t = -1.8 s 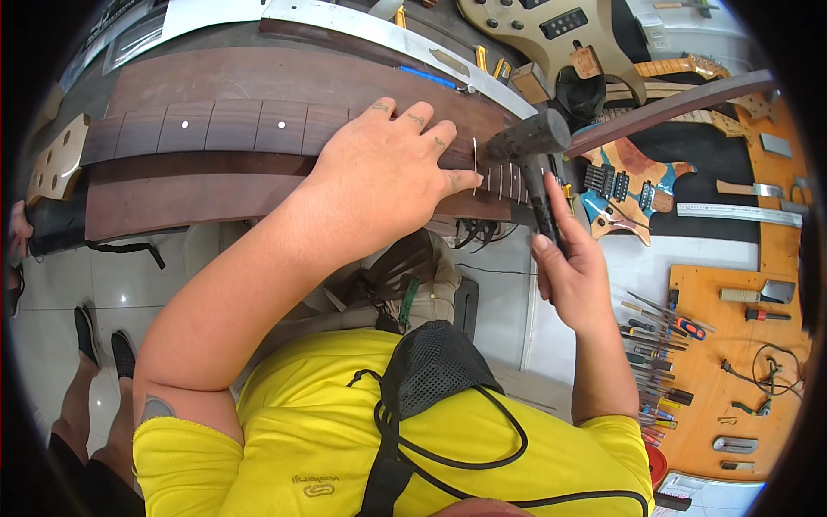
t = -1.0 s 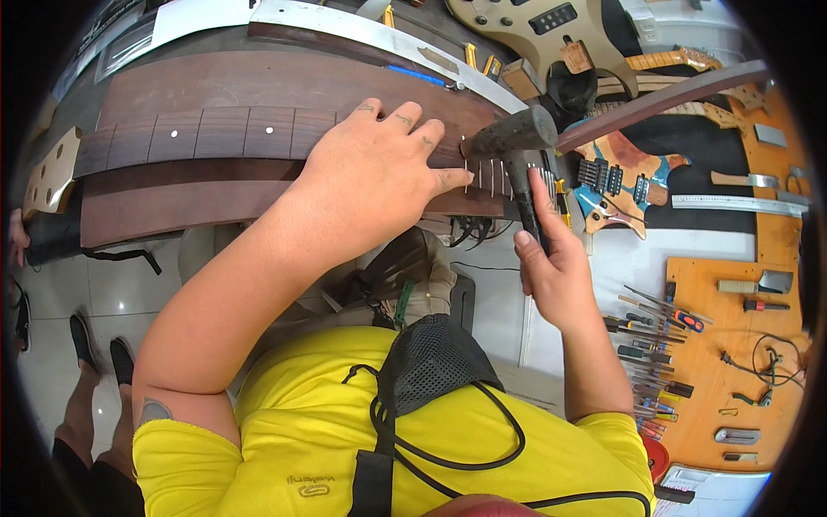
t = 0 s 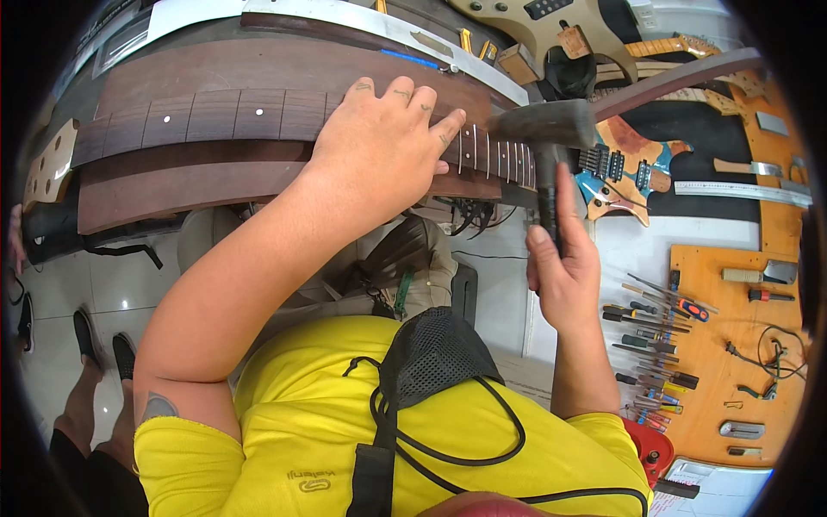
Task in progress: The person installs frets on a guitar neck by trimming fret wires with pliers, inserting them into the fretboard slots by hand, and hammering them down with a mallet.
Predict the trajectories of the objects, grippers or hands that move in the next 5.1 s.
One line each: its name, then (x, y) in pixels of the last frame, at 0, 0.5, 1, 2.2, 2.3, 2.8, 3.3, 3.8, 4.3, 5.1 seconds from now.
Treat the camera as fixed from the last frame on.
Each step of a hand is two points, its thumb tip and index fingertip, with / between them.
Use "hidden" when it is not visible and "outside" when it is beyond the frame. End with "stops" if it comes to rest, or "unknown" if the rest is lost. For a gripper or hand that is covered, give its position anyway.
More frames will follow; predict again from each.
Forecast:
black rubber mallet: (545, 158) (528, 169) (516, 185) (531, 116) (500, 130) (508, 140) (604, 139) (575, 101) (604, 139) (604, 139)
left hand: (436, 155)/(457, 105) (434, 154)/(454, 105) (435, 153)/(454, 105) (418, 159)/(459, 153) (420, 161)/(459, 155) (421, 160)/(459, 155) (374, 135)/(393, 102) (352, 143)/(355, 99) (364, 153)/(366, 110) (108, 42)/(112, 35)
right hand: (524, 230)/(543, 167) (519, 249)/(532, 195) (517, 250)/(530, 190) (533, 203)/(548, 139) (525, 210)/(534, 144) (521, 221)/(532, 159) (584, 173)/(590, 156) (546, 117)/(553, 96) (561, 131)/(570, 112) (627, 456)/(619, 461)

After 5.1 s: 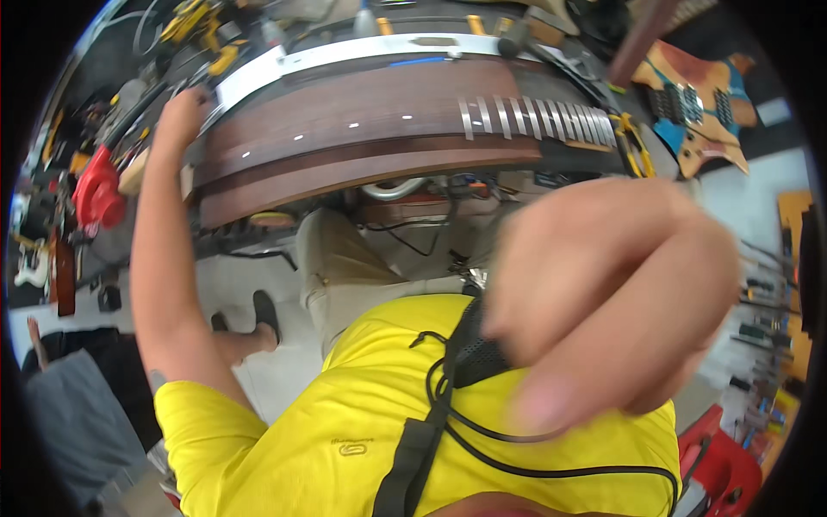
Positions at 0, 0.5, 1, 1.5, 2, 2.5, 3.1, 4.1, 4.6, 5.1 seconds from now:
yellow and black end-cutting pliers: (629, 140) (629, 140) (629, 140) (632, 120) (537, 183) (484, 194) (481, 197) (466, 203) stops
short silver fret wire: hidden hidden hidden (394, 218) (409, 110) (421, 125) (419, 129) (401, 136) stops
left hand: (205, 100)/(206, 95) (214, 92)/(212, 90) (203, 114)/(210, 99) (380, 224)/(394, 213) (391, 123)/(403, 111) (388, 141)/(406, 115) (381, 162)/(404, 131) (369, 176)/(378, 131) (368, 176)/(378, 131) (363, 174)/(383, 138)
right hand: (567, 443)/(537, 439) (367, 470)/(371, 459) (574, 169)/(576, 160) (634, 151)/(645, 141) (543, 254)/(532, 221) (497, 272)/(470, 221) (499, 269)/(488, 245) (501, 272)/(448, 222) (500, 270)/(444, 216) (497, 266)/(466, 238)

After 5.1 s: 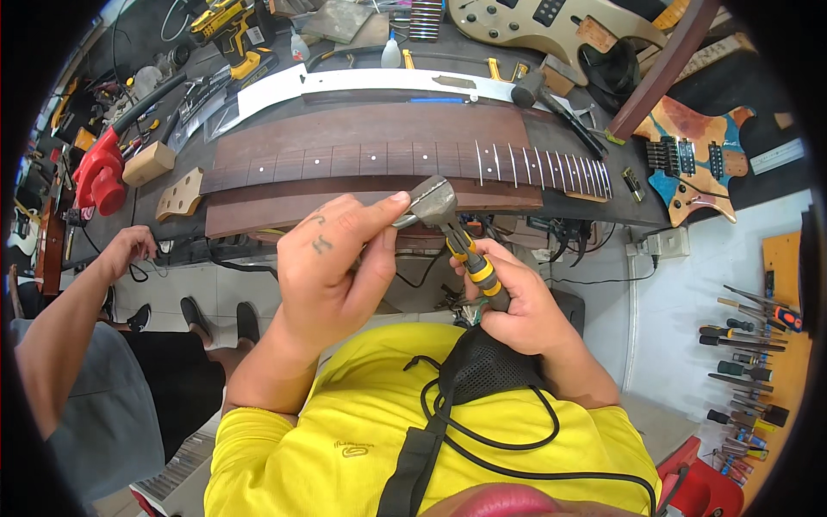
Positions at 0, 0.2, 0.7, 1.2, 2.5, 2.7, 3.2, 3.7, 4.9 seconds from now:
short silver fret wire: (421, 195) (415, 199) (417, 206) (418, 205) (388, 187) (392, 186) (405, 191) (425, 218) (410, 209)
left hand: (377, 223)/(402, 193) (375, 221)/(392, 196) (378, 231)/(391, 209) (388, 224)/(410, 227) (377, 190)/(394, 193) (375, 191)/(385, 192) (379, 209)/(387, 198) (390, 237)/(401, 229) (377, 270)/(475, 181)
right hand: (489, 310)/(461, 284) (486, 310)/(458, 278) (488, 311)/(459, 276) (483, 306)/(462, 280) (493, 312)/(458, 280) (497, 317)/(443, 270) (492, 316)/(439, 267) (483, 306)/(468, 287) (470, 309)/(476, 299)

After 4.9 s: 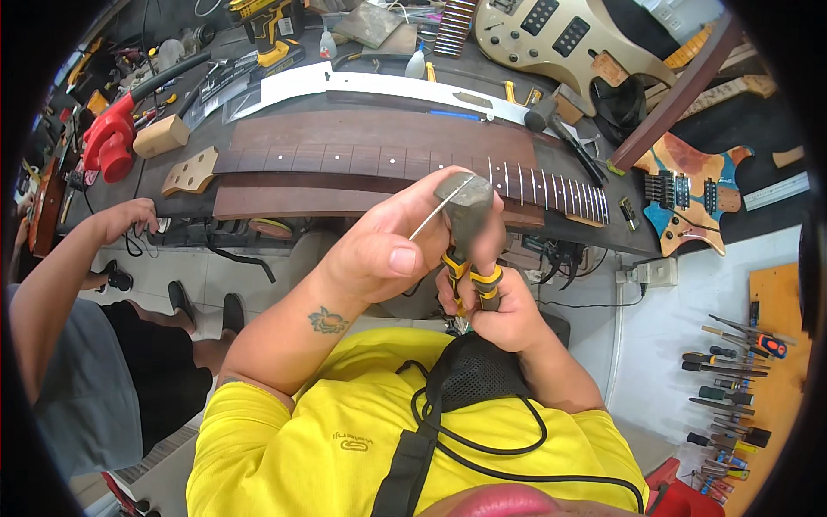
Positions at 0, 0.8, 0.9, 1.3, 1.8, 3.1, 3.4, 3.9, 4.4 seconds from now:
yellow and black end-cutting pliers: (470, 256) (462, 248) (461, 251) (458, 214) (476, 221) (459, 254) (462, 255) (450, 255) (447, 255)
short silver fret wire: (439, 208) (433, 201) (434, 212) (406, 243) (403, 281) (415, 198) (402, 210) (411, 198) (414, 188)
left hand: (410, 257)/(495, 191) (426, 207)/(422, 115) (429, 200)/(434, 160) (375, 166)/(411, 147) (389, 240)/(414, 256) (385, 219)/(399, 199) (389, 197)/(404, 155) (368, 247)/(468, 200) (380, 214)/(462, 187)
right hand: (470, 315)/(478, 305) (472, 321)/(476, 304) (469, 327)/(463, 309) (469, 317)/(450, 278) (474, 305)/(459, 261) (478, 313)/(443, 276) (472, 312)/(459, 298) (459, 321)/(438, 294) (457, 320)/(450, 307)

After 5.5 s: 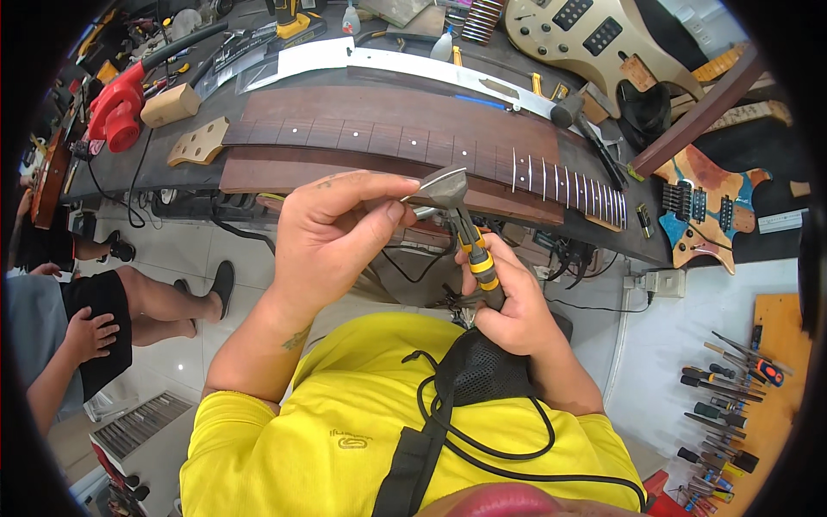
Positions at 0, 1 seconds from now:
left hand: (394, 208)/(413, 184) (396, 209)/(482, 166)
right hand: (485, 306)/(471, 286) (470, 316)/(468, 302)

